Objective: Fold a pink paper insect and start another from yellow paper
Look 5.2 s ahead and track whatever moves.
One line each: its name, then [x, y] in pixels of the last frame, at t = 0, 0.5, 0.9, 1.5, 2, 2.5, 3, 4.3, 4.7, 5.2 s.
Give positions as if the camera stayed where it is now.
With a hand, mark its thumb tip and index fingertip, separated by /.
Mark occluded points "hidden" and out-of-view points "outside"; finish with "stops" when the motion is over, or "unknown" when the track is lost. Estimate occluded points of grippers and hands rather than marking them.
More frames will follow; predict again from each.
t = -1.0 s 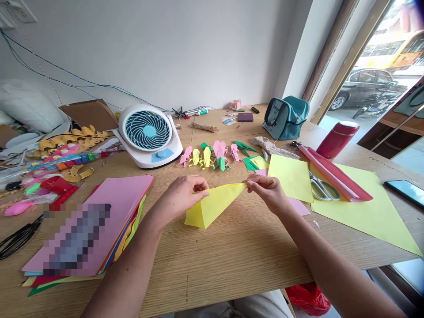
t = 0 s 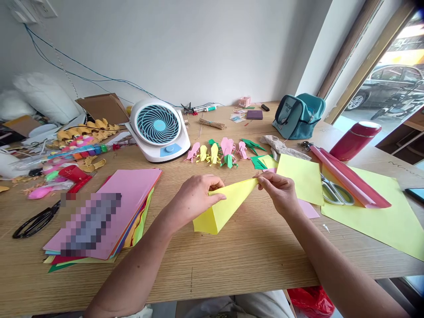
folded yellow paper: [223, 205] [223, 204] [223, 199] [225, 197] [227, 199] [228, 201] [230, 203] [215, 237] [214, 240] [219, 223]
left hand: [225, 196]/[225, 195] [224, 193]/[221, 197] [220, 191]/[218, 194] [219, 192]/[216, 196] [221, 193]/[218, 198] [223, 195]/[221, 200] [228, 197]/[227, 200] [236, 220]/[234, 222] [237, 217]/[238, 214] [234, 227]/[234, 234]
right hand: [258, 178]/[260, 188] [259, 178]/[260, 188] [260, 180]/[258, 187] [254, 186]/[251, 182] [252, 188]/[250, 188] [251, 187]/[252, 191] [247, 192]/[249, 195] [251, 225]/[241, 223] [249, 224]/[239, 223] [274, 222]/[263, 215]

